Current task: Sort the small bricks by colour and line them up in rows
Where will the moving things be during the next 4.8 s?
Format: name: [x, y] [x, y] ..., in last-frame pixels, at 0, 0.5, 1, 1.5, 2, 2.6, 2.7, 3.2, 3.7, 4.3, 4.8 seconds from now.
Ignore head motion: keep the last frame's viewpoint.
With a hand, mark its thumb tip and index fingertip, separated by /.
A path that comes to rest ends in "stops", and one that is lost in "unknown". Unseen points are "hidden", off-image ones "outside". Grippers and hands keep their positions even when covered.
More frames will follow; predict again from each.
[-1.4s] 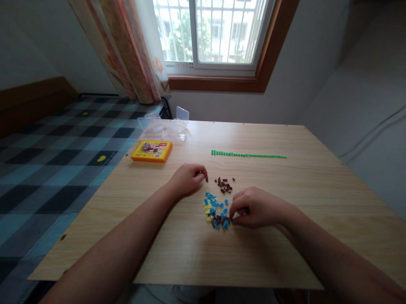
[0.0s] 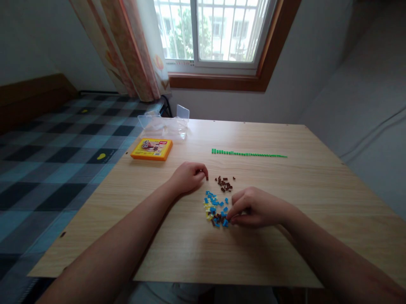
small brown brick: [228, 219] [233, 215] [232, 212] [233, 189] [230, 190] [231, 189] hidden hidden hidden hidden hidden
small brown brick: hidden hidden hidden hidden hidden hidden hidden hidden [217, 215] [224, 208] [223, 205]
right hand: [233, 224]/[228, 223] [238, 215]/[232, 219] [236, 216]/[232, 215] [235, 189]/[232, 190] [237, 192]/[233, 196] [234, 217]/[228, 222] [232, 213]/[227, 218] [230, 208]/[222, 212] [225, 218]/[218, 220] [228, 209]/[224, 212] [227, 205]/[226, 208]

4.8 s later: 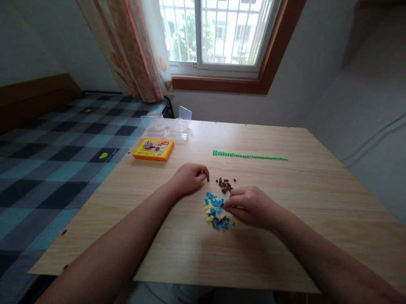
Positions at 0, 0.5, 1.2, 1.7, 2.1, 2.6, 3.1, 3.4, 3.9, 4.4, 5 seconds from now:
small brown brick: [224, 207] [223, 206] [224, 207] [238, 190] [236, 189] hidden hidden hidden hidden hidden hidden
left hand: [203, 176]/[208, 181] [202, 176]/[208, 181] [203, 176]/[208, 180] [202, 176]/[208, 180] [202, 176]/[208, 181] [206, 189]/[202, 193] [206, 204]/[192, 204] [210, 197]/[200, 197] [218, 209]/[226, 208] stops
right hand: [228, 207]/[227, 210] [227, 210]/[224, 210] [226, 209]/[225, 210] [241, 191]/[238, 194] [240, 187]/[237, 189] [234, 197]/[229, 200] [227, 209]/[225, 214] [229, 204]/[225, 209] [231, 219]/[224, 223] [230, 215]/[227, 221] [233, 211]/[229, 216]

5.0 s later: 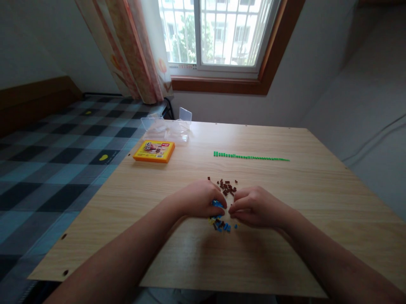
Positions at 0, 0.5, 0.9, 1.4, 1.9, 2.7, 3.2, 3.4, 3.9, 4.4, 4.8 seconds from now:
small brown brick: hidden hidden [224, 225] [224, 226] [225, 220] [228, 208] [231, 199] hidden hidden hidden hidden
left hand: [221, 211]/[227, 212] [212, 206]/[217, 209] [213, 216]/[216, 213] [212, 221]/[213, 216] [212, 218]/[210, 213] [217, 213]/[207, 209] [213, 203]/[212, 202] [209, 189]/[213, 190] [213, 199]/[220, 200] [211, 200]/[217, 203] [209, 194]/[212, 196]
right hand: [234, 213]/[231, 218] [232, 214]/[229, 217] [227, 230]/[226, 230] [229, 231]/[224, 232] [232, 223]/[227, 226] [233, 210]/[237, 217] [234, 203]/[239, 211] [232, 203]/[234, 209] [230, 204]/[223, 204] [220, 224]/[215, 220] [220, 221]/[214, 219]

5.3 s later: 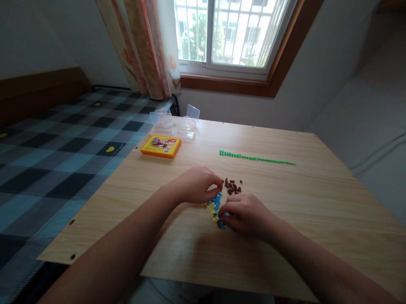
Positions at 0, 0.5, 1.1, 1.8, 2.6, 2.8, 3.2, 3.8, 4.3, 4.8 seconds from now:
small brown brick: [219, 215] [232, 201] [234, 200] [234, 200] [234, 200] [234, 200] [234, 200] hidden hidden hidden
left hand: [216, 192]/[219, 194] [216, 192]/[219, 194] [213, 209]/[220, 213] [213, 209]/[218, 214] [215, 211]/[218, 217] [216, 212]/[219, 218] [227, 193]/[231, 195] [217, 189]/[220, 190] stops
right hand: [223, 217]/[220, 218] [235, 202]/[231, 204] [241, 195]/[236, 195] [234, 217]/[230, 221] [229, 224]/[227, 229] [237, 209]/[233, 213] [249, 198]/[240, 201] [234, 219]/[229, 220] [226, 234]/[221, 233] [226, 228]/[224, 228]

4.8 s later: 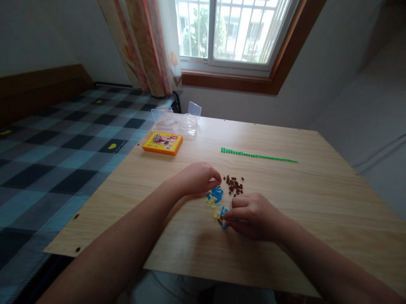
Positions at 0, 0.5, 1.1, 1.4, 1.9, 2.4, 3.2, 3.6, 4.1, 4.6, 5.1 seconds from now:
pile of blue and yellow bricks: [218, 204] [218, 204] [218, 204] [218, 204] [218, 204] [218, 204] [218, 204] [218, 205] [222, 212] [227, 214] [229, 220]
small brown brick: [221, 221] [221, 221] [219, 223] [220, 223] [219, 222] [250, 182] hidden hidden hidden hidden hidden
left hand: [217, 183]/[219, 185] [216, 183]/[218, 185] [216, 184]/[218, 185] [216, 183]/[217, 185] [216, 182]/[217, 183] [215, 172]/[212, 175] [219, 182]/[207, 182] [224, 190]/[208, 187] [223, 189]/[212, 196] [230, 237]/[239, 208] [236, 233]/[245, 218]
right hand: [228, 223]/[225, 223] [222, 225]/[223, 224] [223, 225]/[224, 226] [224, 227]/[223, 227] [222, 224]/[224, 228] [252, 184]/[252, 186] [254, 171]/[255, 177] [254, 169]/[254, 177] stops

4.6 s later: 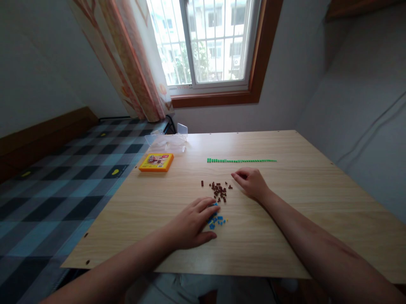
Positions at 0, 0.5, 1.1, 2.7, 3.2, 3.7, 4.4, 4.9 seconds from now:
long brown brick: [202, 183] [202, 183] [202, 183] [202, 183] [203, 173] [204, 169] [206, 164] [206, 164]
left hand: [215, 237]/[222, 211] [219, 232]/[226, 219] [232, 232]/[237, 229] [199, 181]/[202, 182] [203, 177]/[206, 177] unknown
right hand: [233, 174]/[235, 181] [233, 172]/[235, 180] [235, 170]/[237, 177] [233, 173]/[236, 180] [228, 171]/[232, 177] [225, 169]/[229, 176] stops

